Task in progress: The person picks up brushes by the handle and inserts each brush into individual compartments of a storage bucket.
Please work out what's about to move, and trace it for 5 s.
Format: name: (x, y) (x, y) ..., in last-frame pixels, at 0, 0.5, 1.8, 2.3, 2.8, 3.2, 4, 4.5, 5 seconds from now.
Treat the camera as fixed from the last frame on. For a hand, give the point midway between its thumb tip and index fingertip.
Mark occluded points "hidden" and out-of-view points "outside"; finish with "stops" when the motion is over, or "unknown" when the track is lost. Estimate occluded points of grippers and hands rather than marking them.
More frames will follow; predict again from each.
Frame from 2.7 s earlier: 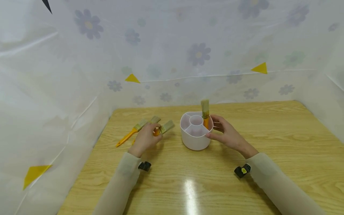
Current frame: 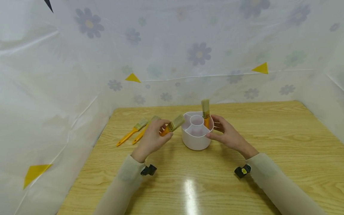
wide paintbrush with orange handle: (169, 128) (172, 128) (177, 127) (181, 126) (183, 125) (186, 123) (191, 122) (195, 120) (198, 120)
left hand: (173, 129) (175, 128) (181, 127) (185, 126) (188, 125) (191, 123) (196, 121) (199, 120) (202, 120)

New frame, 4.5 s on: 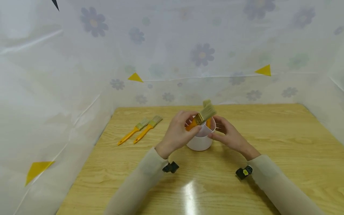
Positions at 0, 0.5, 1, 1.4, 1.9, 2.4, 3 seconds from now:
wide paintbrush with orange handle: (197, 121) (200, 121) (200, 119) (202, 118) (204, 114) (205, 111) (206, 110)
left hand: (201, 121) (204, 121) (205, 119) (207, 117) (209, 114) (210, 110) (211, 110)

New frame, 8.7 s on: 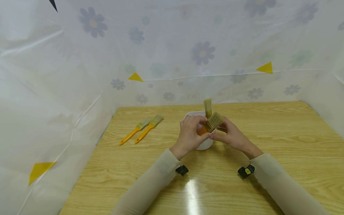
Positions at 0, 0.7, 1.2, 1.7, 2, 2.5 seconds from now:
left hand: (212, 128) (211, 127) (208, 127) (200, 126) (192, 125) (184, 126)

